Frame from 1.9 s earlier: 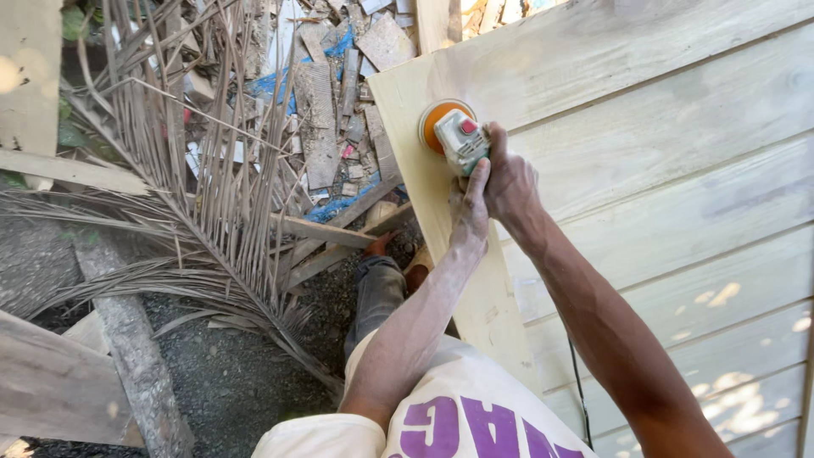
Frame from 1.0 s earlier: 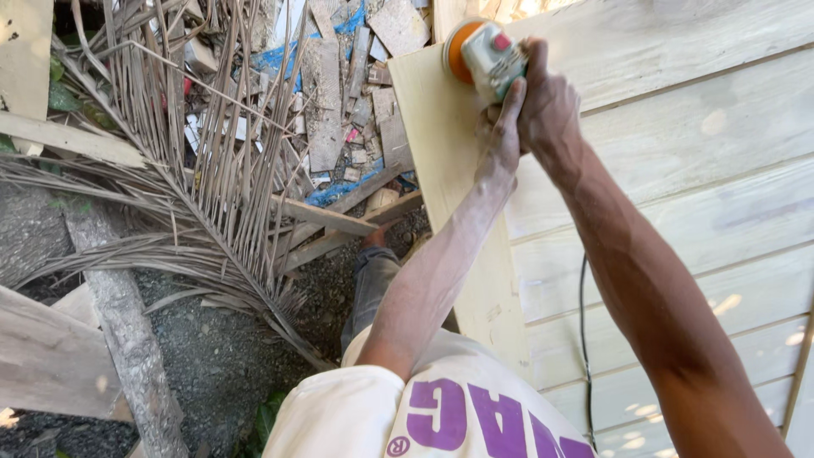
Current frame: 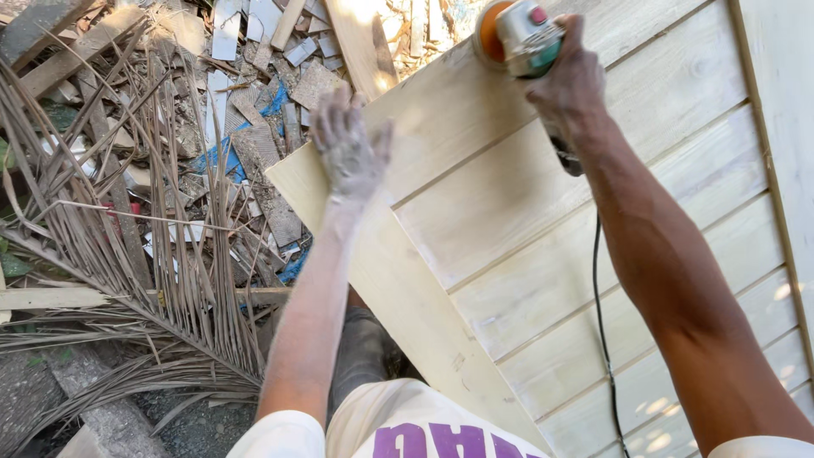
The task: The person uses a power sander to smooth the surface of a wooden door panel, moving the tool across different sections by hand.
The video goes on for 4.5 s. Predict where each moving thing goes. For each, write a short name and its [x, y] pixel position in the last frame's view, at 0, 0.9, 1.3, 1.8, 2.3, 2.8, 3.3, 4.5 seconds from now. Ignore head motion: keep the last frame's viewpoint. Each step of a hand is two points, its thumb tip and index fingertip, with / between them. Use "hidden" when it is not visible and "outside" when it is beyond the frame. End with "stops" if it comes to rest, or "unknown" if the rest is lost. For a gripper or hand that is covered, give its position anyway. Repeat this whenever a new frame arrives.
corded power sander with orange disc: [538, 53] outside [454, 84] [585, 35] [462, 132] [626, 19] [581, 38] [487, 102]
left hand: [394, 119]/[356, 91] [380, 95]/[355, 104] [361, 95]/[345, 89] [374, 101]/[350, 102] [370, 111]/[355, 116] [378, 104]/[357, 113] [379, 92]/[353, 104] [349, 107]/[316, 80]
right hand: [525, 81]/[562, 24] [605, 30]/outside [445, 115]/[486, 65] [568, 67]/[620, 17] [463, 154]/[491, 98] [607, 49]/outside [569, 74]/[614, 21] [478, 138]/[520, 92]

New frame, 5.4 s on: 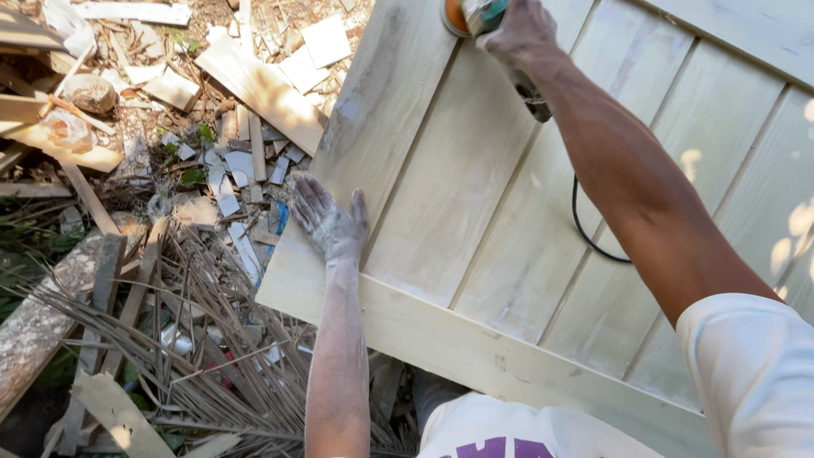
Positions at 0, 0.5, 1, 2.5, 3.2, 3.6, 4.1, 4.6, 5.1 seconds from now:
corded power sander with orange disc: [486, 13] [445, 248] [486, 173] [483, 144] [536, 31] [524, 31] [457, 191] [587, 3] [461, 201]
left hand: [360, 192]/[306, 176] [352, 185]/[300, 169] [319, 155]/[305, 168] stops
right hand: [484, 45]/outside [452, 267]/[449, 214] [474, 195]/[493, 143] [483, 164]/[491, 109] [526, 63]/[551, 1] [515, 65]/outside [464, 209]/[465, 158] [573, 38]/outside [463, 224]/[468, 170]

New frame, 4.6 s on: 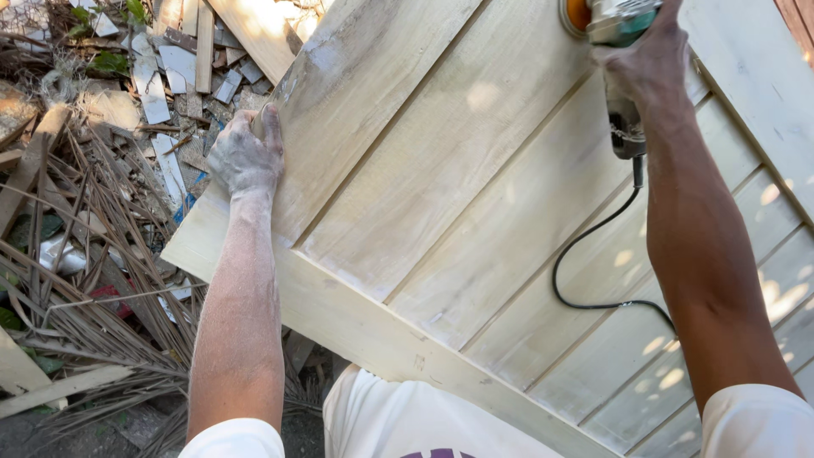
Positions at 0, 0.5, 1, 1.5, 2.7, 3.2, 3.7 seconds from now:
corded power sander with orange disc: [623, 22] [426, 204] [411, 206] [445, 184] [512, 201] [444, 276] [601, 107]
right hand: [595, 56]/outside [421, 229]/[442, 173] [405, 228]/[420, 177] [442, 214]/[460, 162] [496, 219]/[531, 174] [450, 284]/[468, 239] [578, 136]/[631, 81]

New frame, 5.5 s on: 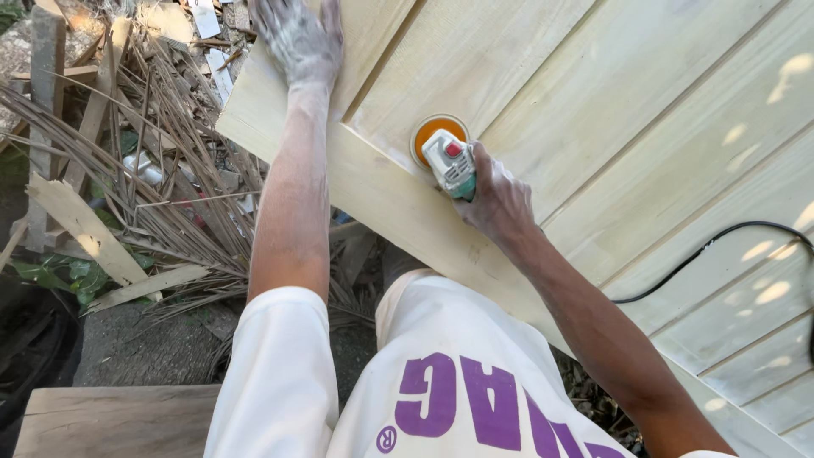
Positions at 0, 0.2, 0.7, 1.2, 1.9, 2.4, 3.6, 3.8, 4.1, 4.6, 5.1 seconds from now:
corded power sander with orange disc: [458, 173] [493, 177] [506, 166] [548, 172] [660, 54] outside outside [704, 49] [705, 21] [640, 88] [511, 214]
left hand: [334, 5]/outside [354, 75]/[296, 45] [375, 119]/[321, 98] [371, 118]/[318, 98] [374, 120]/[318, 98] [375, 123]/[320, 98] [376, 122]/[320, 99] [374, 120]/[318, 96] stops
right hand: [457, 195]/[478, 141] [491, 200]/[519, 146] [501, 188]/[532, 137] [526, 194]/[561, 149] [631, 86]/[695, 24] outside [763, 5]/outside [667, 89]/[740, 29] [672, 59]/outside [618, 118]/[669, 62] [509, 232]/[528, 185]

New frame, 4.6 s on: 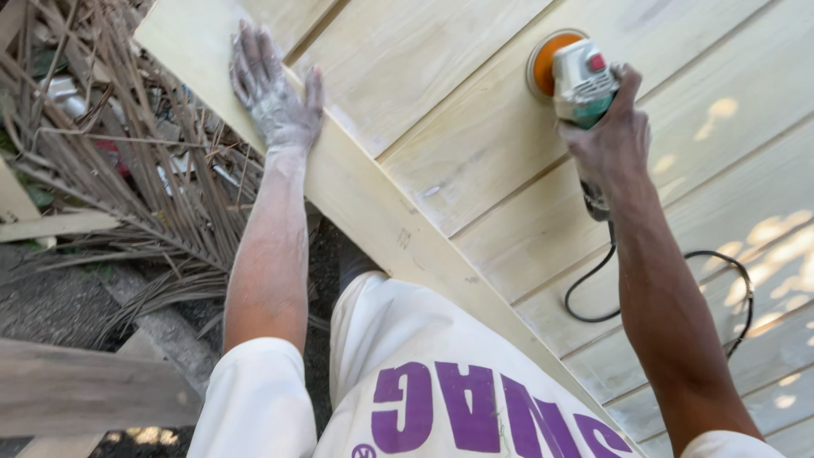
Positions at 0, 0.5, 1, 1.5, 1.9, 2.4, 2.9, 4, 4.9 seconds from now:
corded power sander with orange disc: [589, 94] [448, 199] [488, 173] [476, 236] [446, 217] [467, 236] [491, 220] [496, 222] [651, 89]
left hand: [316, 72]/[257, 32] [317, 72]/[261, 32] [318, 71]/[261, 42] [319, 71]/[261, 40] [319, 71]/[261, 39] [317, 67]/[259, 35] [317, 70]/[259, 32] [450, 268]/[450, 266] [670, 102]/[640, 122]
right hand: [566, 122]/[617, 70] [444, 220]/[468, 170] [477, 194]/[517, 148] [461, 250]/[500, 213] [437, 233]/[470, 193] [454, 253]/[490, 215] [481, 235]/[523, 200] [494, 243]/[525, 196] [641, 116]/[696, 70]

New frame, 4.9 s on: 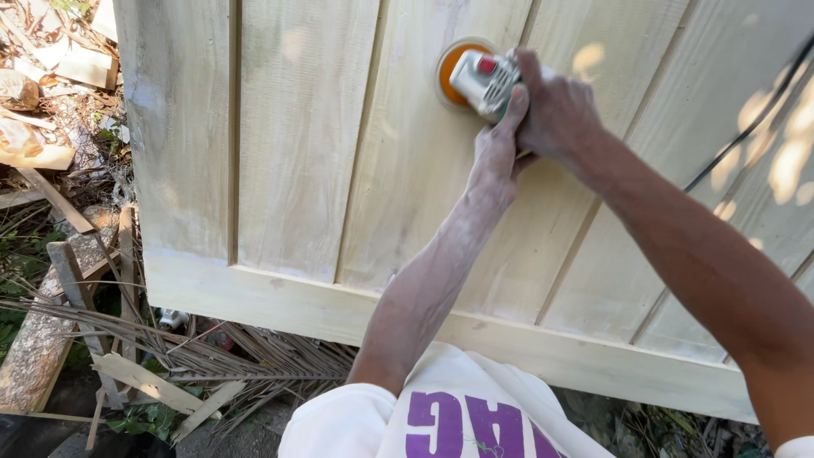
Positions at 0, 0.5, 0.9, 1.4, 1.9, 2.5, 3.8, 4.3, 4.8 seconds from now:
corded power sander with orange disc: [499, 92] [503, 37] outside outside outside [597, 50] [491, 291] [479, 305] [538, 331]
left hand: [515, 100]/[525, 108] [550, 72]/[524, 51] [423, 174]/[383, 134] [419, 172]/[374, 131] [419, 173]/[377, 133] [412, 170]/[374, 132] [378, 216]/[314, 190] [350, 267]/[306, 253] [351, 266]/[306, 252]

